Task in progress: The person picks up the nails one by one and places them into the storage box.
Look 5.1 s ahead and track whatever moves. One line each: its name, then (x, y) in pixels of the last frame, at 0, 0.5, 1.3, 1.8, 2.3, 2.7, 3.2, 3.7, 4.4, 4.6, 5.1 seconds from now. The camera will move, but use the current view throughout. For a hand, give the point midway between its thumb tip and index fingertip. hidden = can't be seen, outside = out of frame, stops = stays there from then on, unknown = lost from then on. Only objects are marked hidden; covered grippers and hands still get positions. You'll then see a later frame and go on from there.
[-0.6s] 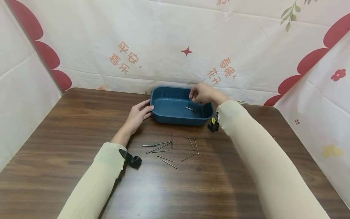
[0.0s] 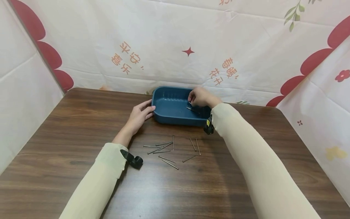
right hand: (197, 103) (195, 104) (198, 97) (209, 97) (212, 112) (208, 130) (208, 137) (205, 143) stops

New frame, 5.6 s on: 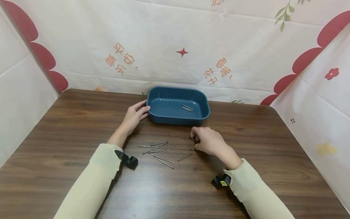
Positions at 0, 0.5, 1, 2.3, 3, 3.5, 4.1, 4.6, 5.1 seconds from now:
long steel nail: (194, 140) (195, 139) (195, 138) (196, 111) (188, 98) (186, 99) (185, 105) (184, 106) (188, 107)
right hand: (200, 143) (201, 142) (202, 139) (200, 110) (192, 96) (191, 99) (191, 104) (190, 105) (194, 95)

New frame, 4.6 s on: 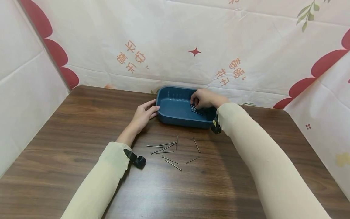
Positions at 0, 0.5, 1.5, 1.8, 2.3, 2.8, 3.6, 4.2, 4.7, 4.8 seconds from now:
right hand: (200, 106) (205, 96) (204, 128) (202, 134) (203, 139) (203, 142) (202, 143) (201, 142) stops

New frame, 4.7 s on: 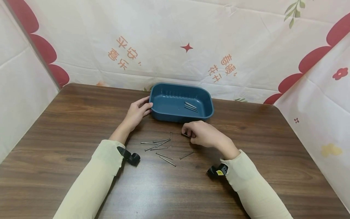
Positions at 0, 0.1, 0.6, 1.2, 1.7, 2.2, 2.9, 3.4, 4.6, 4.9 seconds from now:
long steel nail: (186, 136) (187, 135) (188, 132) (192, 119) (188, 106) (181, 105) (180, 105) (181, 106) (189, 106) (189, 106)
right hand: (193, 136) (194, 136) (195, 133) (197, 119) (194, 107) (185, 106) (186, 106) (188, 106) (193, 99) (193, 101)

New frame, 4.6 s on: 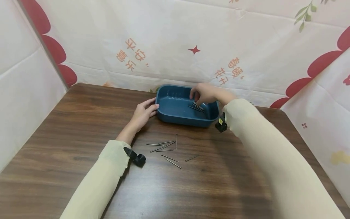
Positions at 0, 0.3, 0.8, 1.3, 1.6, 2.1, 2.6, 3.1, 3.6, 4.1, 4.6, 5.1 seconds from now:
long steel nail: (192, 158) (192, 158) (192, 158) (192, 158) (192, 158) (192, 158) (192, 158) (191, 157) (190, 156) (188, 154) (189, 153) (190, 149)
right hand: (200, 102) (199, 103) (202, 121) (204, 135) (205, 145) (199, 153) (194, 156) (193, 157) (195, 156) (193, 154) (196, 154) (197, 150)

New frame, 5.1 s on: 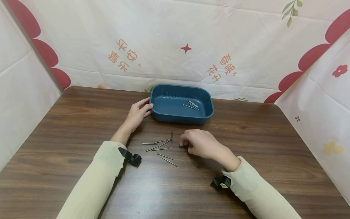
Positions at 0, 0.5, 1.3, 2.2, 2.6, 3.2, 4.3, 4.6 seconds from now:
long steel nail: (185, 147) (188, 141) (191, 134) (190, 104) (184, 102) (182, 101) stops
right hand: (192, 147) (194, 141) (198, 134) (193, 105) (188, 103) stops

